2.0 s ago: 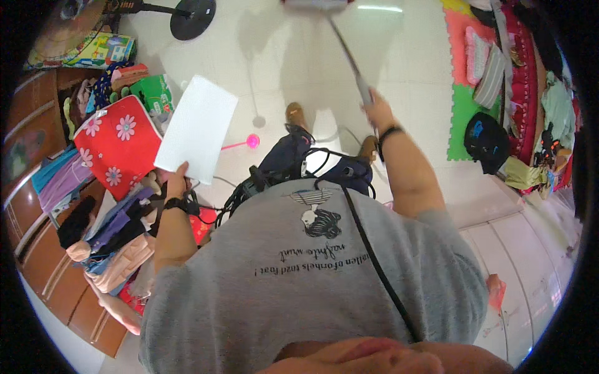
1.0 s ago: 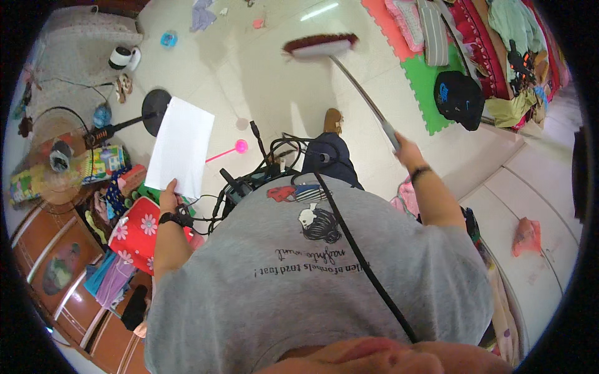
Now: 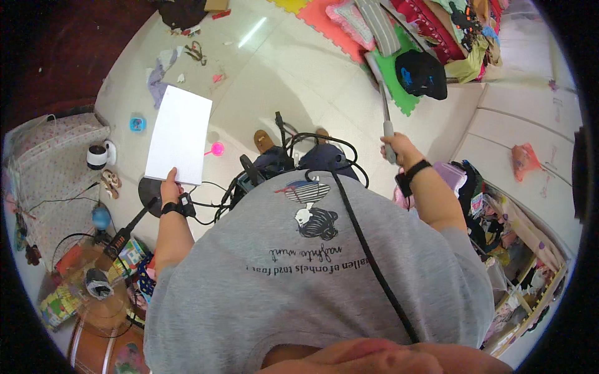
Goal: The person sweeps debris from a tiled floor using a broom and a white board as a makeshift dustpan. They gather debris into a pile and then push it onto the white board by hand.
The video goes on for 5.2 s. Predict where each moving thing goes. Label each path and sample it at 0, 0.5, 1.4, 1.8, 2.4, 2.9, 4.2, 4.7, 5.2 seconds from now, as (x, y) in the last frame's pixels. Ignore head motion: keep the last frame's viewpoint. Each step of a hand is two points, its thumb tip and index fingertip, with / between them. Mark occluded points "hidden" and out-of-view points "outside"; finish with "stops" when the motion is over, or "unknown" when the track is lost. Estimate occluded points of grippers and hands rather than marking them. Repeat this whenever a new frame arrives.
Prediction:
broom with grey handle: (384, 98) (313, 80) (291, 56) (324, 74) (396, 147) (307, 96) (312, 97) (345, 51) (299, 11)
white board: (180, 136) (163, 144) (168, 132) (167, 124) (174, 109) (178, 98) (173, 100) (168, 149) (175, 172)
pink skip-ball toy with ring: (212, 151) (191, 141) (202, 138) (195, 140) (211, 122) (212, 120) (211, 116) (201, 146) (209, 177)
left hand: (174, 168)/(178, 179) (159, 173)/(163, 185) (159, 164)/(163, 176) (157, 155)/(159, 166) (156, 143)/(156, 156) (159, 128)/(157, 141) (153, 136)/(153, 149) (166, 183)/(171, 193) (180, 206)/(187, 214)
right hand: (381, 138)/(383, 137) (313, 112)/(315, 101) (300, 93)/(301, 87) (349, 147)/(352, 129) (384, 160)/(386, 162) (333, 150)/(326, 135) (342, 153)/(334, 136) (335, 84)/(337, 77) (330, 50)/(329, 40)

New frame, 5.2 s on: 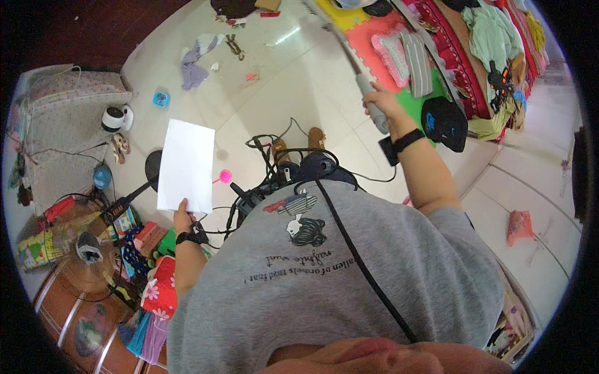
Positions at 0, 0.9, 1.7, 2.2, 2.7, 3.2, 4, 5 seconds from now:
broom with grey handle: (345, 47) (336, 51) (314, 52) (311, 50) (317, 85) (315, 107) (297, 121) (309, 98)
white board: (187, 166) (191, 167) (195, 172) (194, 172) (191, 167) (193, 174) (194, 190) (181, 184)
pink skip-ball toy with ring: (218, 180) (224, 164) (228, 182) (225, 160) (221, 170) (223, 169) (222, 179) (211, 183)
left hand: (184, 199)/(189, 207) (190, 201)/(195, 209) (193, 204)/(198, 210) (196, 206)/(200, 211) (191, 198)/(196, 204) (194, 204)/(198, 209) (201, 217)/(209, 224) (188, 208)/(195, 215)
right hand: (363, 97)/(366, 83) (359, 98)/(362, 81) (359, 101)/(360, 82) (304, 67)/(307, 67) (378, 164)/(377, 139) (377, 151)/(366, 135) (367, 153)/(355, 139) (389, 149)/(382, 129)

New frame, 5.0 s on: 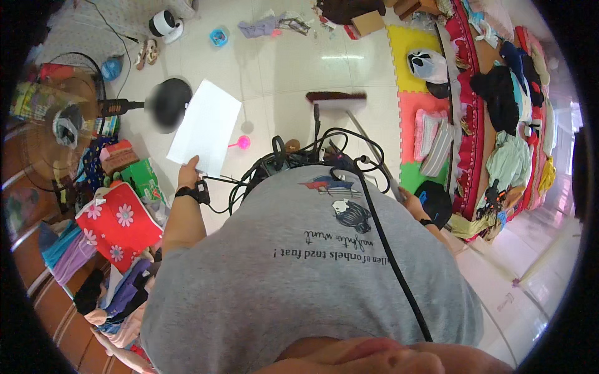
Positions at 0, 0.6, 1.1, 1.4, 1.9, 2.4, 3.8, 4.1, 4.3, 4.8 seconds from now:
broom with grey handle: (359, 127) (326, 46) (334, 109) (292, 63) (303, 75) (284, 51) outside stops
white board: (204, 128) (211, 123) (209, 190) (209, 215) (199, 223) (181, 200) (156, 96) (159, 93) (175, 92) (217, 121)
pink skip-ball toy with ring: (234, 145) (249, 132) (249, 183) (243, 209) (225, 214) (223, 184) (173, 72) (181, 67) (197, 65) (229, 94)
left hand: (197, 156)/(199, 165) (203, 161)/(206, 174) (218, 221)/(224, 227) (217, 238)/(222, 241) (213, 242)/(221, 243) (190, 220)/(200, 227) (164, 105)/(170, 108) (166, 98)/(172, 100) (178, 100)/(185, 106) (212, 127)/(217, 132)
right hand: (398, 203)/(400, 185) (380, 90)/(376, 78) (390, 144)/(381, 130) (331, 96)/(329, 87) (342, 118)/(333, 100) (296, 70)/(297, 58) outside outside outside (226, 33)/(225, 32)

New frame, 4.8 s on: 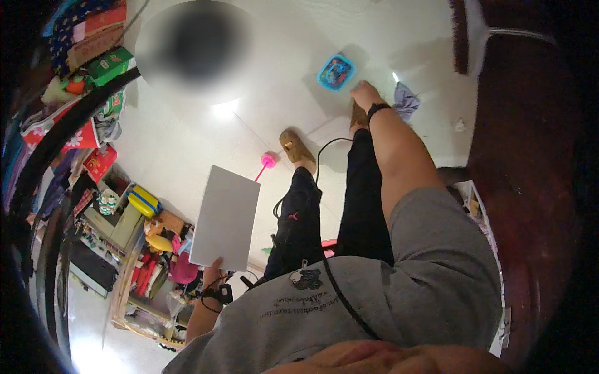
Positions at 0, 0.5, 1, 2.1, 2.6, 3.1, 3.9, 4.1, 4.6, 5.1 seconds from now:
white board: (226, 218) (230, 218) (226, 172) (368, 288) (357, 303) (296, 373) (259, 339) (361, 310) (408, 279) (419, 269)
pink skip-ball toy with ring: (260, 174) (260, 180) (270, 165) (366, 245) (370, 257) (311, 288) (228, 317) (223, 303) (240, 267) (307, 266)
small blue container: (336, 72) (332, 75) (434, 195) (506, 264) (509, 257) (509, 257) (509, 257) (509, 257) (509, 257) hidden
left hand: (221, 260)/(221, 260) (223, 260)/(223, 261) (204, 201)/(204, 191) (303, 310)/(288, 299) (300, 314)/(290, 307) (268, 346)/(271, 335) (210, 320)/(221, 315) (210, 306)/(217, 299) (225, 273)/(228, 273) (281, 282)/(279, 278)
right hand: (352, 92)/(355, 83) (341, 75)/(350, 68) (438, 206)/(439, 200) (501, 259)/(501, 255) (491, 248)/(489, 248) (415, 318)/(416, 308) (309, 343)/(308, 336) (380, 317)/(381, 311) (398, 291)/(405, 286) (410, 281)/(416, 275)

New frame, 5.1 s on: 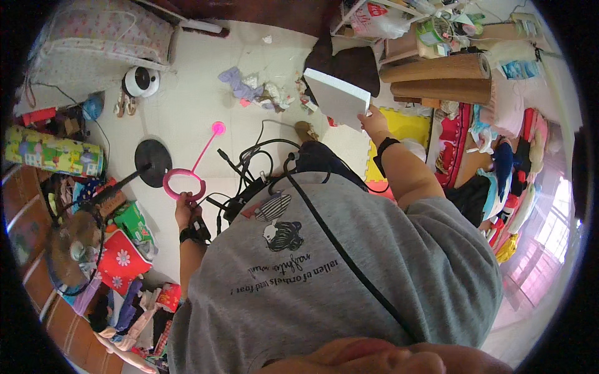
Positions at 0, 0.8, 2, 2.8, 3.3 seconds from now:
white board: (337, 98) (358, 76) (317, 65) hidden hidden
pink skip-ball toy with ring: (192, 172) (211, 189) (200, 198) (197, 253) (167, 201)
left hand: (183, 194)/(186, 194) (197, 202)/(203, 204) (192, 212)/(195, 209) (206, 263)/(201, 257) (224, 297)/(223, 295)
right hand: (359, 116)/(365, 108) (369, 99)/(372, 98) (302, 84)/(306, 89) (195, 241)/(191, 246) (164, 199)/(165, 196)

